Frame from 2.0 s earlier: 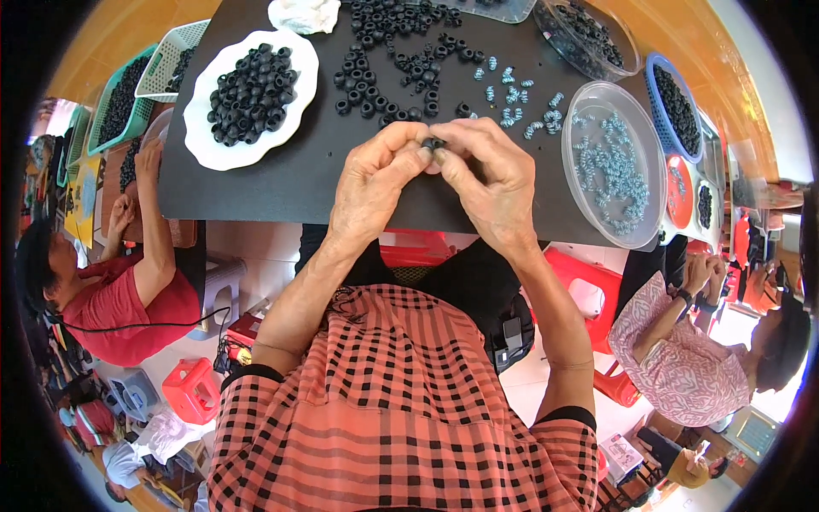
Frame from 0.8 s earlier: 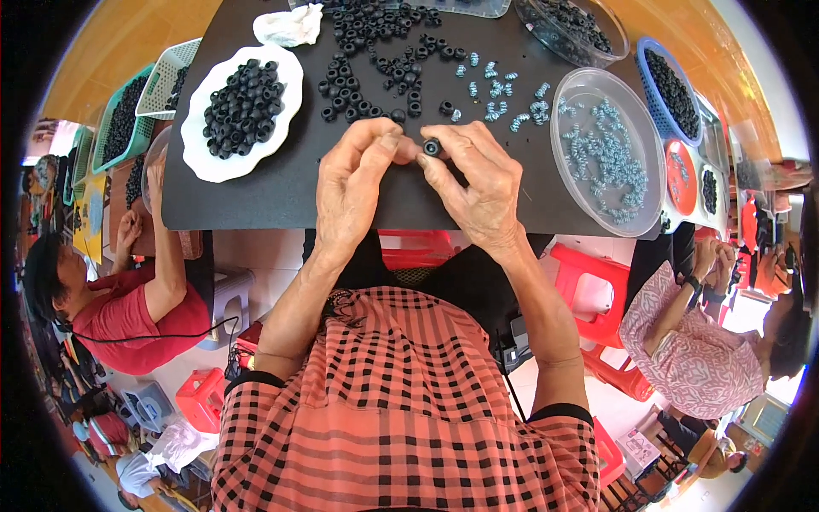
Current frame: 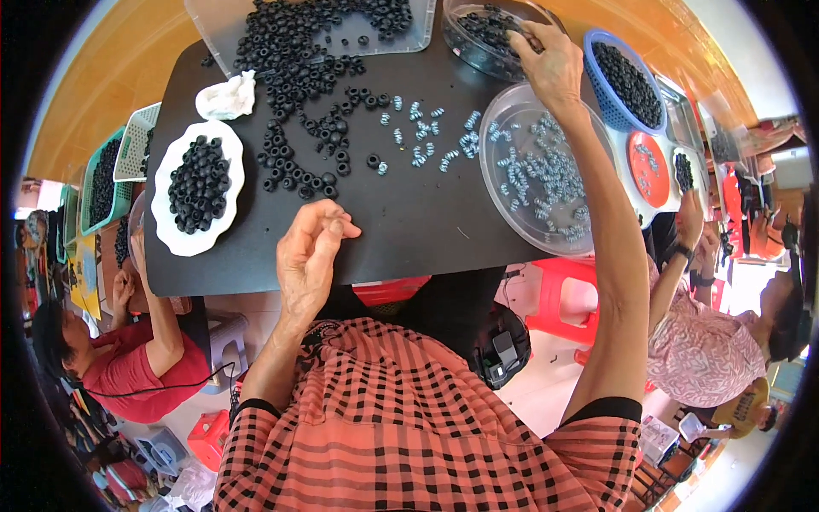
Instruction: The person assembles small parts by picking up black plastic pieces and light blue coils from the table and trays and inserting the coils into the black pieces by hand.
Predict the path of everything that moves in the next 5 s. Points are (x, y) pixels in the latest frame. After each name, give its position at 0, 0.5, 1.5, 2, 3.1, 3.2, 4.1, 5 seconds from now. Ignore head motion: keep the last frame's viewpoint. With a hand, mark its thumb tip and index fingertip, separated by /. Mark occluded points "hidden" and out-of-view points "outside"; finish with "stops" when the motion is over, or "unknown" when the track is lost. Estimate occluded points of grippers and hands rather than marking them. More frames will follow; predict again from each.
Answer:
left hand: (336, 223)/(343, 212) (336, 216)/(346, 208) (336, 217)/(345, 209) (337, 218)/(346, 210) (338, 220)/(346, 212) (338, 220)/(345, 212) (344, 223)/(352, 208) (377, 204)/(377, 196)
right hand: (513, 36)/(523, 29) (529, 141)/(529, 134) (529, 120)/(524, 108) (533, 126)/(527, 113) (530, 117)/(526, 107) (533, 116)/(530, 107) (479, 144)/(471, 130) (395, 195)/(391, 187)

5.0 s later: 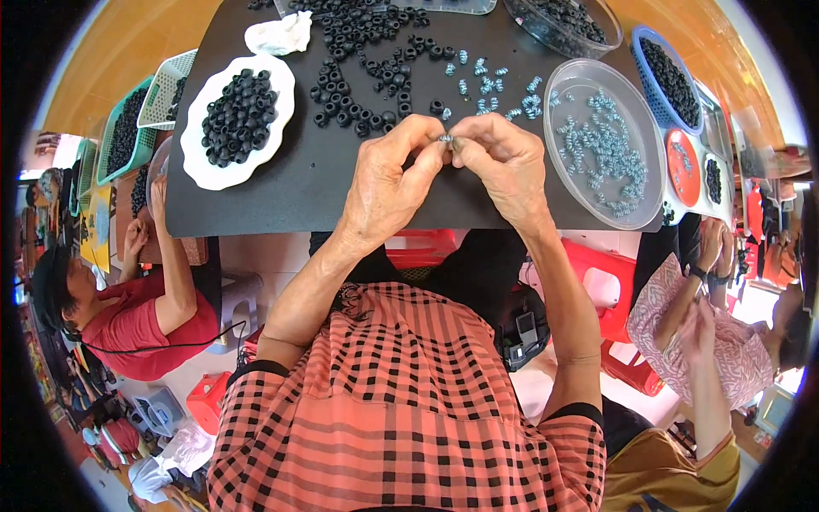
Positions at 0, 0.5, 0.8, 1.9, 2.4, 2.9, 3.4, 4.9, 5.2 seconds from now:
black plastic socket piece: (404, 109) (404, 109) (404, 109) (404, 109) (404, 109) (404, 109) (404, 109) (408, 161) (417, 156)
light blue coil: (444, 138) (443, 138) (435, 142) (424, 152) (429, 153) (466, 154) (480, 132) (482, 137) hidden
left hand: (437, 150)/(438, 141) (435, 143)/(435, 137) (429, 145)/(429, 147) (413, 149)/(424, 147) (421, 155)/(430, 154) (434, 166)/(437, 171) (399, 172)/(406, 174) (401, 166)/(413, 156) (406, 161)/(420, 153)
right hand: (457, 143)/(453, 134) (453, 144)/(451, 135) (443, 148)/(441, 141) (457, 138)/(456, 129) (470, 160)/(468, 140) (471, 165)/(474, 153) (486, 138)/(483, 123) (495, 150)/(493, 133) (488, 141)/(482, 129)

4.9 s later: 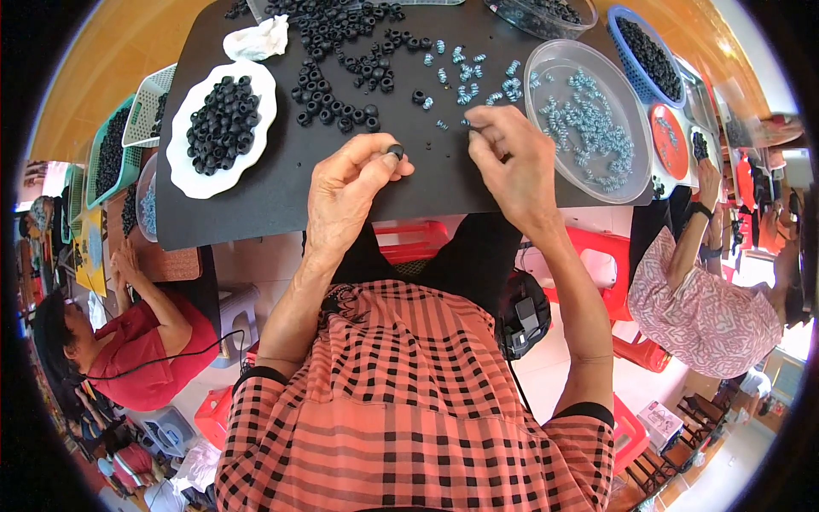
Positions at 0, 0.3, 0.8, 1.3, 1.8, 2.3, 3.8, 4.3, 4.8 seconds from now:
black plastic socket piece: (394, 152) (402, 147) (411, 141) (421, 153) (421, 149) (419, 148) (400, 151) (382, 147) (404, 143)
black plastic cap piece: hidden hidden hidden hidden hidden hidden (368, 90) (386, 129) (412, 138)
light blue coil: (442, 124) (442, 124) (425, 147) (429, 153) (427, 150) hidden hidden hidden hidden
left hand: (388, 158)/(399, 147) (392, 152)/(406, 143) (390, 143)/(415, 137) (411, 153)/(431, 151) (413, 149)/(433, 147) (411, 152)/(431, 149) (388, 159)/(406, 154) (374, 150)/(394, 151) (395, 145)/(410, 148)
right hand: (480, 135)/(476, 118) (472, 128)/(465, 116) (431, 143)/(429, 137) (433, 155)/(429, 145) (432, 152)/(431, 141) (431, 149)/(428, 137) (391, 92)/(375, 84) (403, 132)/(397, 122) (425, 140)/(416, 129)

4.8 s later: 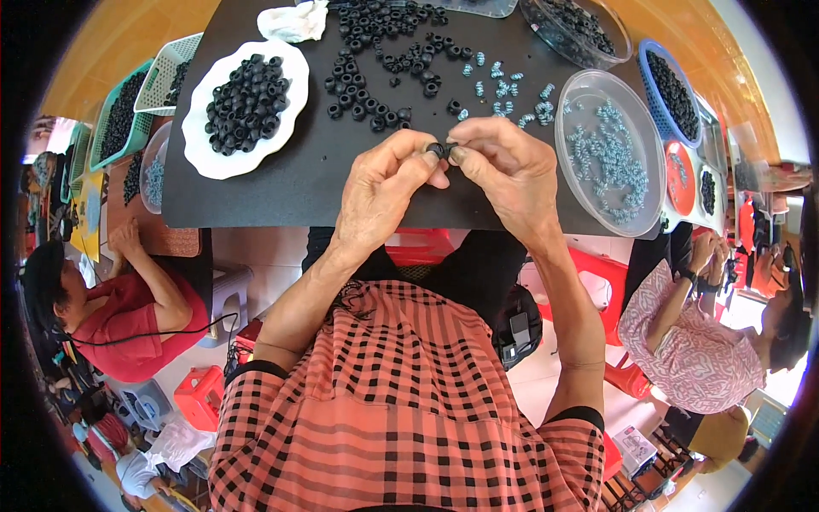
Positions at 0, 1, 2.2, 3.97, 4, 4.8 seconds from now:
black plastic socket piece: (435, 151) (446, 155) (450, 158) (427, 136) (431, 138) (430, 159)
black plastic cap piece: (449, 150) (457, 154) (457, 160) (428, 79) stops
left hand: (427, 153)/(441, 158) (441, 163)/(457, 161) (433, 152)/(461, 161) (406, 134)/(437, 132) (409, 134)/(440, 132) (421, 161)/(436, 158)
right hand: (459, 153)/(451, 140) (459, 167)/(455, 153) (448, 172)/(455, 140) (437, 149)/(437, 121) (440, 151)/(439, 123) (480, 148)/(478, 133)

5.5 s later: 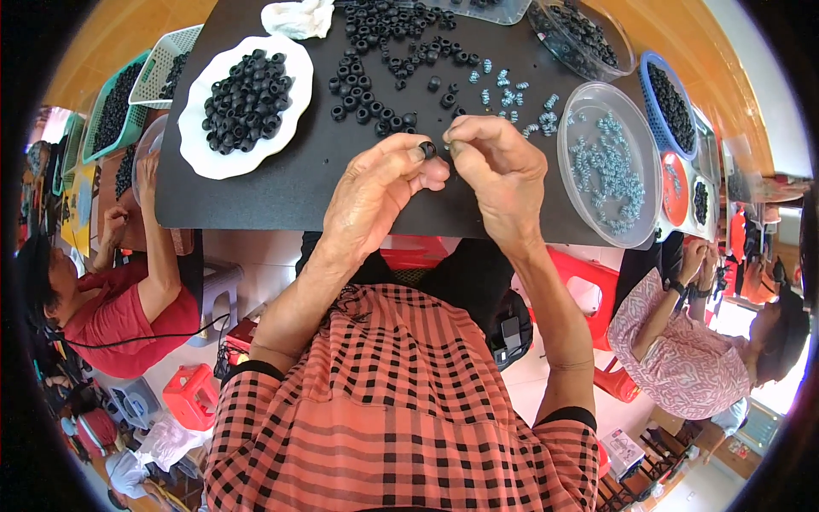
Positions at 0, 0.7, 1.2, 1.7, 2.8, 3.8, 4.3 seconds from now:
black plastic socket piece: (426, 150) (424, 145) (427, 144) (428, 144) (428, 143) (439, 156) (441, 158)
small black plastic cap piece: (453, 88) (453, 88) (453, 88) (461, 79) (444, 140) (447, 155) (447, 159)
left hand: (411, 154)/(433, 149) (406, 145)/(429, 142) (409, 147)/(431, 139) (411, 145)/(432, 140) (414, 146)/(436, 139) (427, 151)/(448, 152) (429, 154)/(449, 155)
right hand: (452, 148)/(455, 138) (483, 84)/(479, 75) (467, 86)/(461, 74) (465, 83)/(457, 65) (451, 131)/(442, 124) (457, 151)/(445, 140) (458, 157)/(450, 145)

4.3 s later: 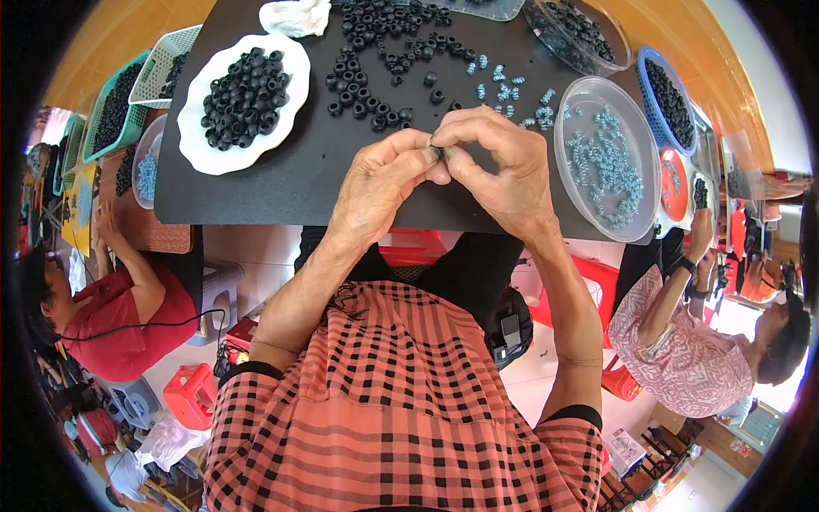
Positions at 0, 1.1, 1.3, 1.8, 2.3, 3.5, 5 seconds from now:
black plastic socket piece: (436, 152) (434, 160) (437, 152) (440, 151) (431, 146) (419, 146) (438, 151)
small black plastic cap piece: (442, 152) (441, 162) (444, 154) (446, 153) (450, 151) (471, 185) (448, 150)
left hand: (425, 149)/(445, 149) (415, 151)/(438, 151) (418, 145)/(444, 148) (419, 145)/(441, 148) (418, 149)/(441, 144) (410, 148)/(426, 142) (436, 159)/(442, 152)
right hand: (454, 150)/(445, 139) (430, 169)/(433, 140) (434, 163)/(438, 132) (437, 160)/(437, 127) (433, 166)/(437, 126) (479, 190)/(469, 172) (449, 159)/(453, 143)

